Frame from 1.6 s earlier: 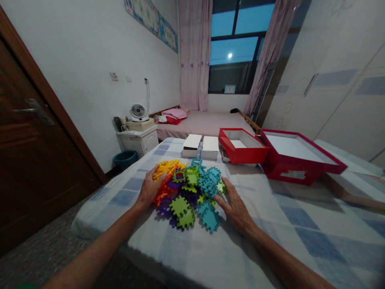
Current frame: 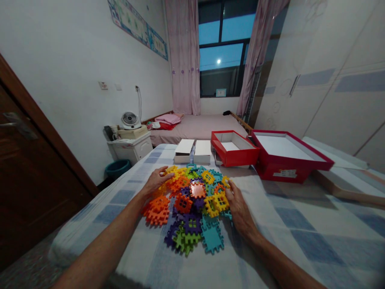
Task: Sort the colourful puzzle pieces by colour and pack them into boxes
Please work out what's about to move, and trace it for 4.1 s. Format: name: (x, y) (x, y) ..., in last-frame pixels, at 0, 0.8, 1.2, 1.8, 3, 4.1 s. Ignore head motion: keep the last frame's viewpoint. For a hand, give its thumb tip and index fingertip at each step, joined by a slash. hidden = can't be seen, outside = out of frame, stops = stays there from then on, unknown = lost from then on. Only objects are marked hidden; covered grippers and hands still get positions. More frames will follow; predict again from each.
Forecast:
pile of colourful puzzle pieces: (190, 204) (195, 208) (199, 208) (199, 212) (200, 212) (213, 217)
left hand: (175, 173)/(170, 168) (213, 170)/(215, 165) (200, 168)/(196, 166) (224, 179)/(222, 170) (196, 178)/(196, 170) (232, 192)/(227, 177)
right hand: (228, 189)/(228, 179) (233, 188)/(232, 179) (233, 187)/(232, 179) (234, 186)/(233, 179) (235, 186)/(234, 179) (245, 181)/(240, 174)

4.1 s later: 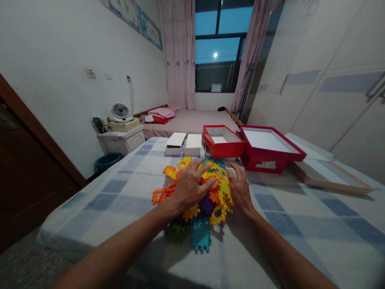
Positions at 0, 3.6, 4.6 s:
pile of colourful puzzle pieces: (197, 201) (202, 193) (202, 193)
left hand: (215, 179)/(213, 166) outside (262, 245)/(264, 246)
right hand: (229, 170)/(226, 164) (307, 190)/(313, 182) (259, 188)/(256, 192)

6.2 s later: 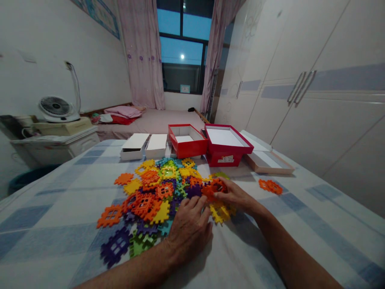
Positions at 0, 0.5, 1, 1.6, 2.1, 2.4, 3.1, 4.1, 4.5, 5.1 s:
bunch of orange puzzle pieces: (214, 189) (224, 178) (203, 181) (203, 181) (208, 176) (251, 171) (263, 183) stops
bunch of orange puzzle pieces: hidden hidden hidden hidden hidden hidden hidden hidden (183, 173) (154, 178)
left hand: (208, 218)/(209, 208) (194, 199)/(200, 191) (208, 236)/(207, 224) (205, 227)/(206, 220) (203, 225)/(207, 220) (202, 223)/(207, 218) (205, 226)/(205, 221) (178, 188)/(179, 182) (135, 173)/(137, 173) (139, 173)/(143, 171)
right hand: (214, 194)/(211, 185) (221, 182)/(221, 176) (202, 185)/(203, 182) (202, 184)/(203, 182) (211, 177)/(211, 173) (250, 172)/(249, 171) (195, 184)/(189, 180) (187, 183)/(187, 180) (186, 172)/(183, 175) (165, 172)/(165, 177)

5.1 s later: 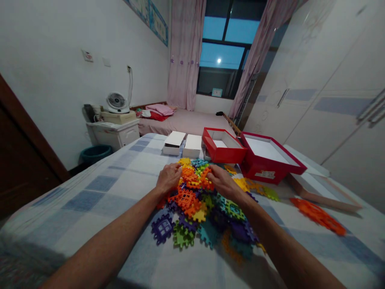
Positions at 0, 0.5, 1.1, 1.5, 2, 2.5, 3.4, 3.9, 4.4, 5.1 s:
bunch of orange puzzle pieces: (206, 178) (185, 178) (193, 180) (189, 181) (197, 176) (311, 205) (336, 238) stops
left hand: (180, 168)/(181, 167) (178, 171)/(183, 168) (181, 175)/(185, 176) (179, 175)/(185, 176) (180, 172)/(186, 172) (182, 171)/(184, 170) (183, 174)/(184, 177) (178, 168)/(180, 170) (176, 200)/(176, 193) (170, 201)/(170, 189)
right hand: (207, 174)/(205, 179) (189, 173)/(190, 172) (198, 175)/(194, 173) (194, 178)/(193, 178) (196, 171)/(192, 166) (308, 200)/(298, 194) (202, 185)/(197, 181) (228, 174)/(224, 172) (216, 185)/(213, 185) (198, 212)/(195, 204)

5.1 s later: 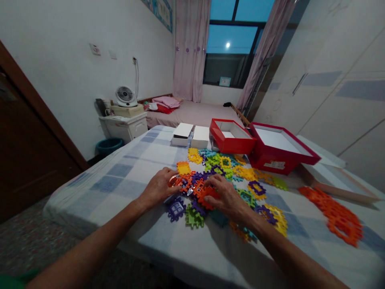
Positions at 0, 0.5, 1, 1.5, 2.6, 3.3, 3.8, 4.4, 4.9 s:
orange window puzzle piece: (176, 183) (176, 185) (182, 179) (238, 171) hidden hidden hidden hidden hidden
solid yellow puzzle piece: (183, 168) (183, 168) (183, 168) (183, 168) (180, 167) hidden hidden (169, 173) (169, 173)
orange frame puzzle piece: hidden (207, 192) (207, 192) (207, 192) (209, 193) (211, 166) (209, 172) (215, 175) (300, 188)
left hand: (181, 186)/(181, 176) (178, 181)/(179, 171) (185, 174)/(183, 166) (219, 169)/(221, 164) (181, 169)/(180, 159) (182, 165)/(186, 158) (191, 181)/(190, 171) (208, 166)/(213, 167) (215, 155)/(216, 156)
right hand: (207, 196)/(204, 189) (217, 180)/(213, 180) (203, 170)/(201, 163) (245, 168)/(242, 162) (216, 190)/(210, 185) (215, 169)/(218, 174) (213, 173)/(211, 176) (220, 176)/(219, 173) (305, 190)/(300, 182)

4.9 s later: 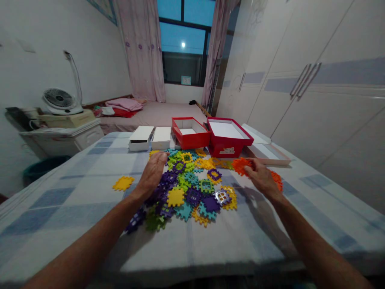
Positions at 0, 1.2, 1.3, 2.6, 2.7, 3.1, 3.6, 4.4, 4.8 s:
yellow window puzzle piece: (229, 198) (228, 175) (225, 175) (223, 185) (226, 181) (298, 182) (310, 191) stops
left hand: (166, 155)/(171, 155) (147, 160)/(150, 163) (148, 160)/(150, 163) (150, 163)/(151, 166) (149, 162)/(151, 165) (150, 162)/(151, 165) (151, 163)/(153, 165) stops
right hand: (244, 167)/(242, 161) (227, 174)/(222, 168) (223, 171)/(222, 169) (217, 179)/(218, 175) (222, 174)/(222, 170) (300, 174)/(300, 175) (235, 161)/(234, 158) (209, 163)/(208, 156) (210, 165)/(207, 164)

